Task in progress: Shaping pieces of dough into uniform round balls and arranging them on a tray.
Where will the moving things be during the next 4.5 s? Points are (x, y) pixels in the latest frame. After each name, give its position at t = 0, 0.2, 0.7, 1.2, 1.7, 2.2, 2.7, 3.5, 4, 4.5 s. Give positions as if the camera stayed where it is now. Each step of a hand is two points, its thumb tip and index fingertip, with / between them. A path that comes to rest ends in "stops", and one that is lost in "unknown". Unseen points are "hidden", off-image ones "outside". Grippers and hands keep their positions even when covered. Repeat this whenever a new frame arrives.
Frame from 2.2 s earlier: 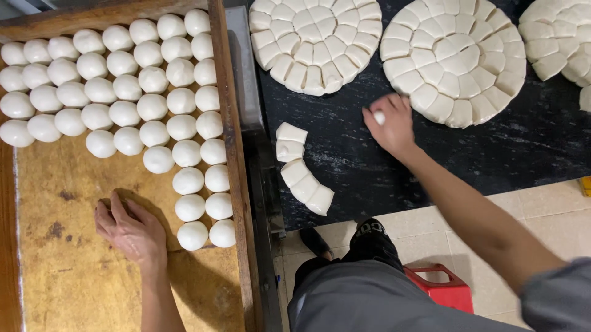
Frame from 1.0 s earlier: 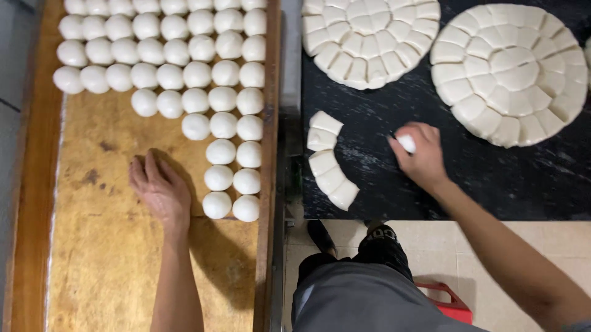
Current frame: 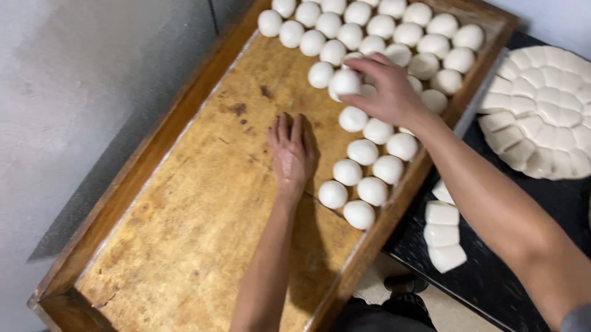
white dough piece: (346, 83) (300, 57) (301, 64) stops
white dough piece: (443, 191) (443, 191) (443, 191) (483, 194) (529, 263) (561, 256) (553, 261) (564, 277) (572, 266) (557, 269)
white dough piece: (447, 196) (447, 196) (447, 196) (452, 199) (519, 210) stops
left hand: (306, 132)/(297, 114) (307, 130)/(296, 111) (311, 131)/(307, 116) (311, 136)/(305, 120) (307, 134)/(300, 120) (310, 134)/(307, 118) (311, 133)/(308, 116) (233, 118)/(223, 110) (232, 121)/(226, 111) (238, 118)/(231, 111)
right hand: (346, 101)/(348, 64) (307, 74)/(295, 33) (481, 138)/(483, 138) (480, 194)/(509, 181) (535, 260)/(542, 238) (553, 245)/(569, 253) (545, 250)/(564, 261) (553, 265)/(567, 272) (566, 255)/(581, 264) (556, 257)/(570, 265)

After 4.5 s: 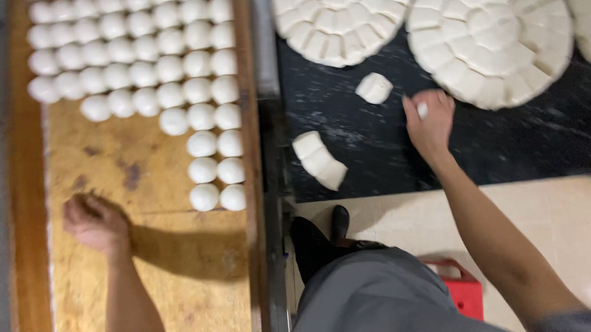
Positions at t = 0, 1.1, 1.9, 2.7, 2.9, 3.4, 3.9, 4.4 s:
white dough piece: (423, 110) (66, 110) (82, 114) stops
white dough piece: (374, 89) (374, 89) (373, 87) (395, 148) (390, 96) (383, 91) stops
left hand: (89, 198)/(80, 197) (95, 200)/(72, 198) (105, 202)/(95, 198) (102, 200)/(92, 193) (103, 200)/(95, 198) (102, 209)/(89, 204) (101, 208)/(88, 202) (98, 205)/(86, 201)
right hand: (407, 105)/(418, 105) (54, 112)/(6, 81) (366, 92)/(377, 72) (385, 143)/(393, 137) (371, 97)/(388, 95) (367, 91)/(381, 92) (365, 91)/(377, 92) (369, 87)/(380, 88)

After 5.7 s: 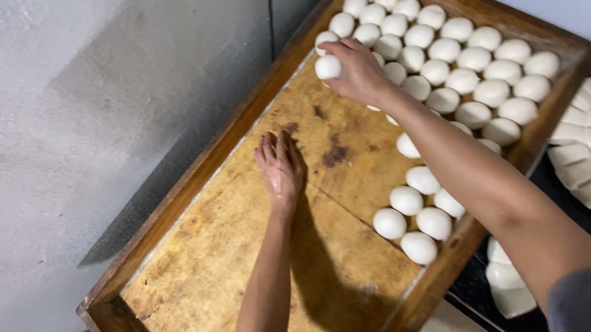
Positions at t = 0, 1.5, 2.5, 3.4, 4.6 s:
white dough piece: (328, 67) (301, 63) stops
white dough piece: (498, 252) outside (578, 328) (578, 310) (370, 128)
right hand: (330, 82)/(323, 45) outside (586, 317)/outside outside (378, 145)/(374, 106)

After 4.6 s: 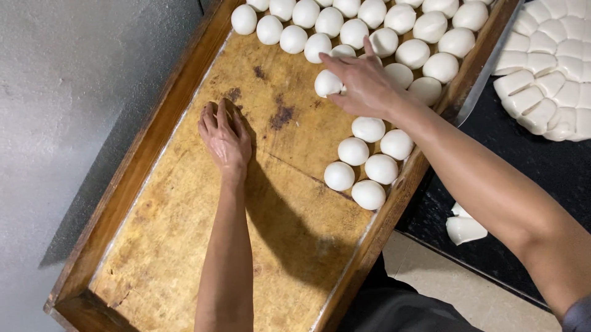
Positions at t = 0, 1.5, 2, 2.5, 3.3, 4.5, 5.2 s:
white dough piece: (329, 83) hidden hidden (340, 94) stops
white dough piece: (461, 210) hidden hidden (544, 241) (584, 204) (369, 127) (357, 129)
white dough piece: (465, 231) (465, 231) (465, 231) (465, 231) (465, 231) (465, 231) (475, 242)
right hand: (335, 98)/(325, 54) (517, 229)/(519, 230) (512, 228)/(513, 233) (547, 238)/(567, 243) (578, 191)/outside (367, 148)/(366, 109) (484, 251)/(485, 230)

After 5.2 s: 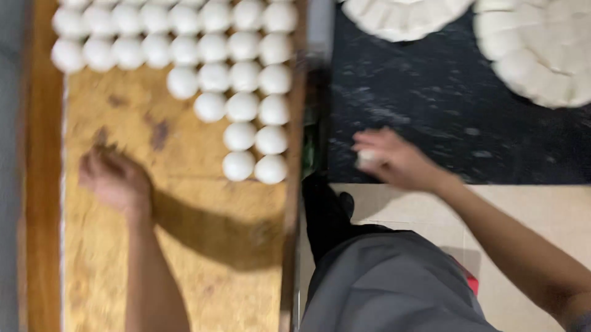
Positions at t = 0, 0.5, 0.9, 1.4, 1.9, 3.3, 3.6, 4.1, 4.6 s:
white dough piece: (368, 159) (427, 124) (411, 132) (391, 143) (394, 133) (426, 102) (374, 91) (145, 95) (144, 104)
left hand: (106, 155)/(97, 144) (105, 181)/(92, 175) (104, 178)/(94, 172) (102, 182)/(89, 177) (102, 181)/(89, 174) (101, 176)/(83, 171) (92, 177)/(73, 171) (91, 180)/(63, 176) (98, 184)/(80, 177)
right hand: (365, 165)/(356, 148) (422, 128)/(433, 116) (388, 152)/(397, 147) (384, 145)/(392, 140) (385, 130)/(394, 128) (405, 105)/(423, 92) (364, 110)/(366, 81) (146, 114)/(96, 79) (370, 39)/(370, 32)

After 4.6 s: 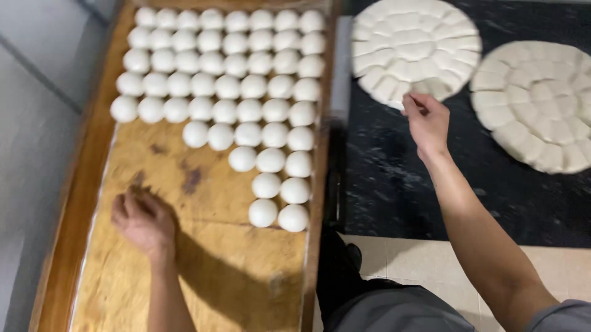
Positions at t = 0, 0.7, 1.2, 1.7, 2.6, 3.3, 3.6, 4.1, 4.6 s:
white dough piece: (415, 100) (432, 115) (452, 165) (444, 182) hidden (446, 191) (433, 155) (436, 155) (453, 157)
right hand: (405, 96)/(405, 91) (433, 109)/(437, 109) (453, 156)/(459, 143) (428, 180)/(435, 179) (413, 155)/(429, 158) (429, 187)/(439, 187) (419, 146)/(431, 151) (423, 149)/(435, 153) (432, 157)/(448, 149)

